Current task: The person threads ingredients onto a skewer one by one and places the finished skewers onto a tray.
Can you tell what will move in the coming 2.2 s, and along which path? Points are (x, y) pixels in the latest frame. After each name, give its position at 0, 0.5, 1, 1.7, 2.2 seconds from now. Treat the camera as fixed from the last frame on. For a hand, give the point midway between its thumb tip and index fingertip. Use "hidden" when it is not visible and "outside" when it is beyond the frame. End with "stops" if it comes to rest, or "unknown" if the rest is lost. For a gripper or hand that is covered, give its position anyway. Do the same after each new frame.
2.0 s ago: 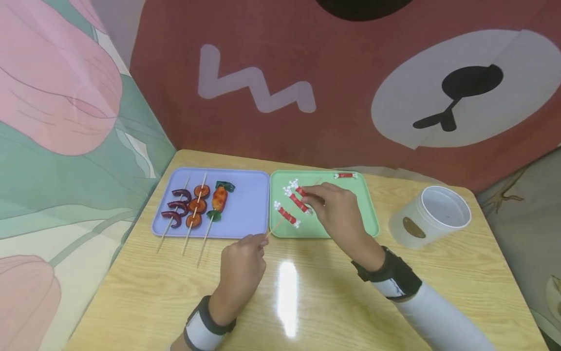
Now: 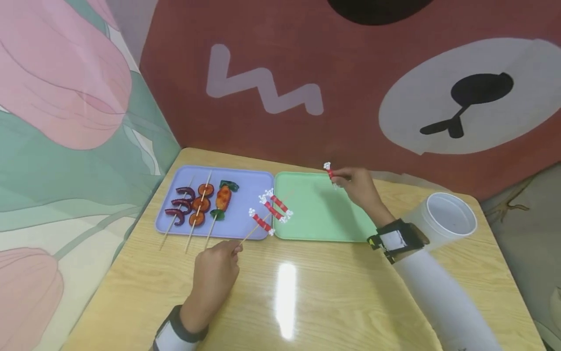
wooden skewer with red-and-white pieces: (266, 216) (280, 211) (279, 211) (280, 209) (268, 207)
red-and-white toy meat roll: (331, 175) (313, 177) (310, 180) (304, 188) (283, 188)
left hand: (241, 249) (252, 240) (252, 240) (253, 238) (246, 239)
right hand: (334, 177) (316, 181) (313, 185) (306, 190) (309, 189)

